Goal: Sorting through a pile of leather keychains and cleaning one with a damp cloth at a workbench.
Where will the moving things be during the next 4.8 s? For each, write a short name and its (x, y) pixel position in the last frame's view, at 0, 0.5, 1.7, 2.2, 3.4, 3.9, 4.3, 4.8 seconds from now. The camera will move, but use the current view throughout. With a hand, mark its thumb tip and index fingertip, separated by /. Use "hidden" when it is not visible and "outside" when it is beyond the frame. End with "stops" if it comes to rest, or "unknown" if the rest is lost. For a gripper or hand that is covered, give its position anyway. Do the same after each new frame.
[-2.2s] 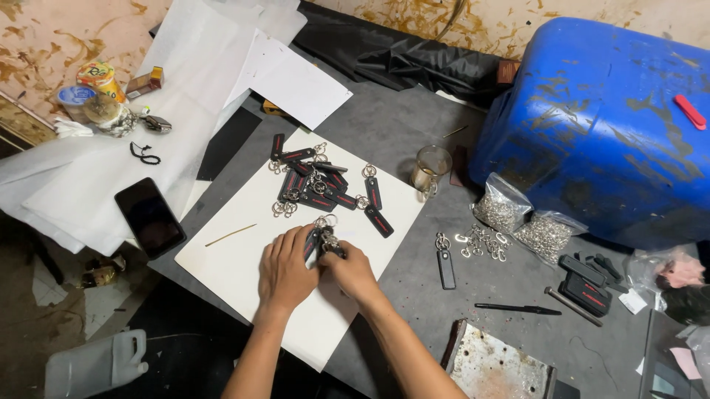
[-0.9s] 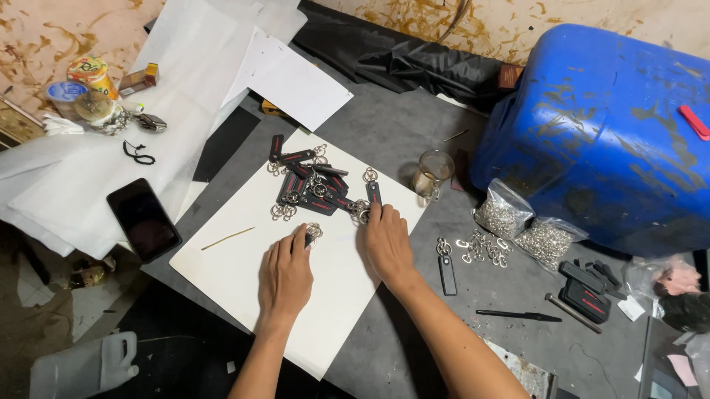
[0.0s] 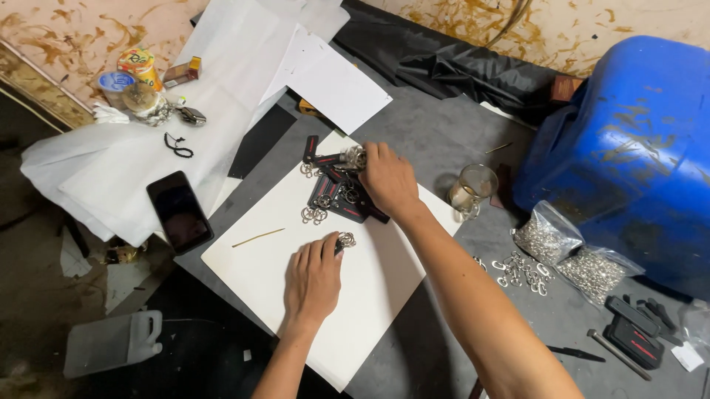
large bunch of black leather keychains: (353, 183) (356, 185) (380, 224) (381, 252) (385, 264) (395, 265) (386, 265) (387, 259)
pair of black leather keychains: (319, 197) (319, 197) (319, 197) (319, 197) (366, 273) hidden hidden hidden
left hand: (342, 251)/(336, 233) (342, 250)/(336, 232) (332, 250)/(328, 235) (355, 252)/(352, 243) (349, 257)/(369, 259) (376, 298)/(387, 286) (352, 245)/(352, 237) (325, 167)/(322, 157)
right hand: (363, 174)/(370, 148) (370, 184)/(375, 164) (363, 238)/(368, 230) (360, 252)/(366, 253) (368, 266)/(370, 261) (383, 259)/(378, 257) (366, 270)/(372, 259) (370, 269)/(368, 254)

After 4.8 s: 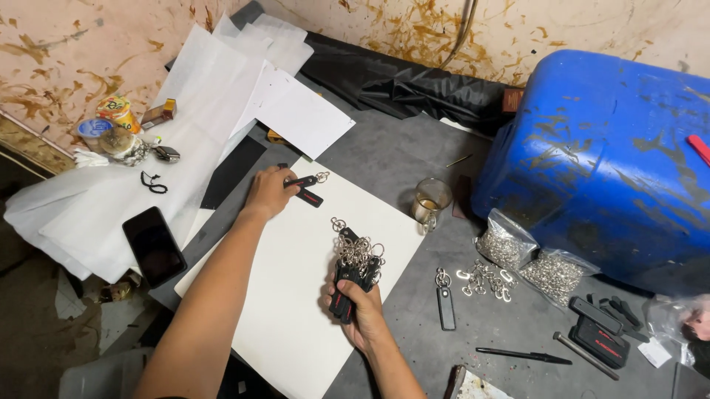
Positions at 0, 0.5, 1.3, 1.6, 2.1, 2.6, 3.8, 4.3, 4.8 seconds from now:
cluster of three black leather keychains: (302, 185) (297, 200) (289, 215) (304, 231) (308, 229) (310, 230) (317, 226) (352, 284) hidden
left hand: (297, 188)/(295, 178) (277, 197)/(288, 195) (266, 207)/(264, 196) (291, 223)/(298, 208) (306, 235)/(303, 217) (314, 250)/(324, 238) (310, 227)/(318, 222) (345, 289)/(359, 278) (332, 311)/(343, 301)
right hand: (337, 282)/(336, 268) (336, 282)/(337, 266) (337, 282)/(338, 268) (337, 284)/(339, 267) (336, 282)/(338, 267) (337, 281)/(337, 265) (339, 279)/(337, 266) (363, 272)/(356, 269) (347, 286)/(347, 286)

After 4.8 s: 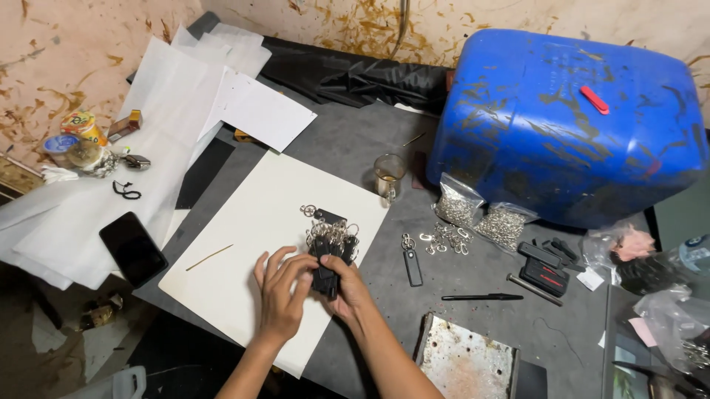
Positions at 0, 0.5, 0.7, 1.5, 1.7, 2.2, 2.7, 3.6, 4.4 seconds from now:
large bunch of black leather keychains: (330, 255) (411, 340) (451, 371) outside outside (522, 365) (522, 373) outside outside
black leather keychain: (412, 263) (412, 263) (412, 263) (409, 251) (413, 253) (482, 338) hidden hidden hidden
left hand: (306, 275)/(317, 269) (330, 210)/(314, 231) (326, 221)/(326, 222) (416, 265)/(396, 266) (414, 272)/(398, 265) (485, 351)/(482, 348) (487, 376)/(483, 347) (475, 345)/(490, 333) (481, 347)/(496, 337)
right hand: (322, 259)/(321, 260) (397, 361)/(378, 345) outside/(409, 380) outside/(477, 392) outside/(484, 386) (491, 372)/(473, 348) (501, 384)/(482, 364) outside outside

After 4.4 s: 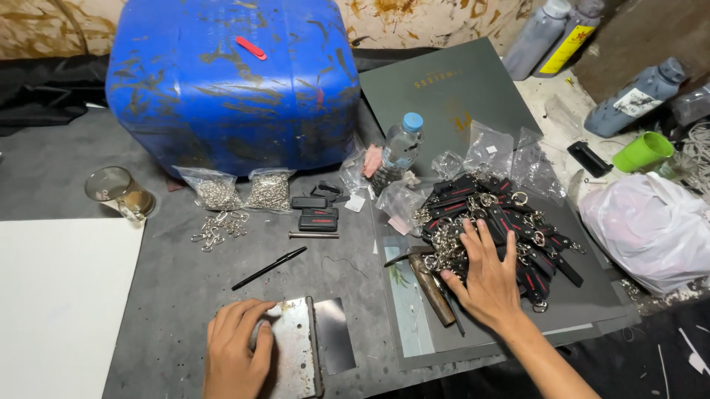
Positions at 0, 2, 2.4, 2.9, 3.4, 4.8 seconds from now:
large bunch of black leather keychains: (466, 238) (444, 247) stops
left hand: (263, 325)/(275, 306) (148, 353)/(160, 334) (153, 346)/(165, 330) (130, 362)/(145, 344) (134, 363)/(134, 344) (145, 354)/(146, 332)
right hand: (444, 273)/(461, 235) (373, 304)/(383, 285) (354, 311)/(356, 293) (323, 347)/(334, 312) (357, 282)/(361, 260) (420, 159)/(413, 146)

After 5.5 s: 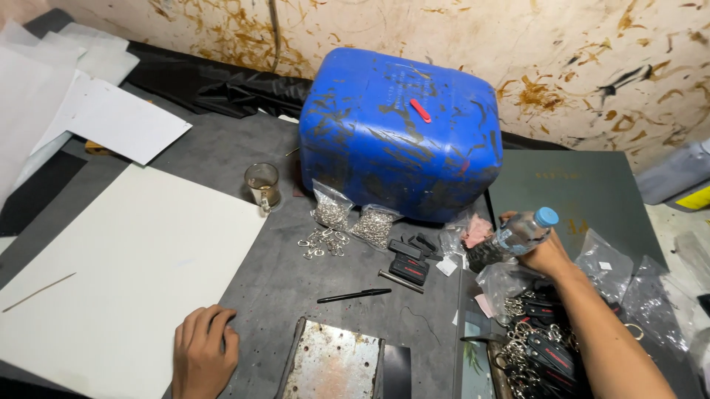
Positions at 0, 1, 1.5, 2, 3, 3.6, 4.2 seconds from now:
pink cloth: (477, 231) (466, 235) hidden hidden outside outside outside
left hand: (223, 329)/(232, 315) (220, 330)/(229, 321) (218, 331)/(227, 321) (216, 334)/(225, 326) outside/(328, 397) outside outside/(333, 387)
right hand: (501, 243)/(487, 214) (465, 158)/(461, 143) unknown

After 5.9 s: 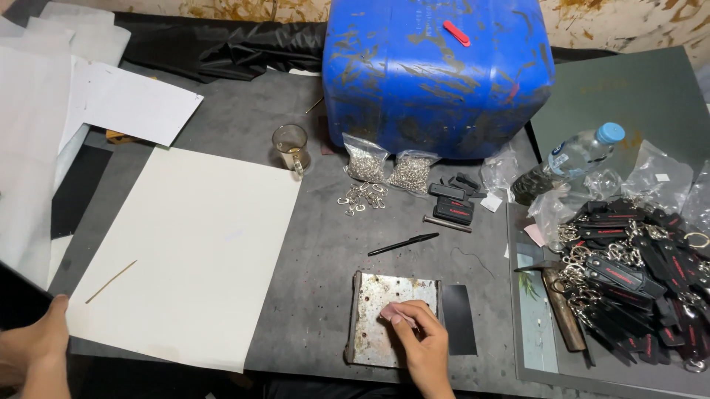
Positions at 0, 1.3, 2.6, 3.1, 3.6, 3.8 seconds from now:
pink cloth: (393, 314) (408, 299) (546, 317) (453, 295) (432, 298) (433, 298)
clear plastic bottle with blue cap: (570, 161) (570, 161) (576, 215) (360, 281) (346, 278) (346, 276)
left hand: (66, 292)/(15, 340) (100, 249)/(80, 232) (595, 236)/(592, 180) (387, 317)/(414, 266) (382, 279)/(404, 266) (381, 279)/(404, 265)
right hand: (394, 314)/(387, 309) (408, 305)/(402, 297) (554, 328)/(550, 312) (453, 298)/(449, 285) (432, 303)/(423, 287) (433, 301)/(422, 286)

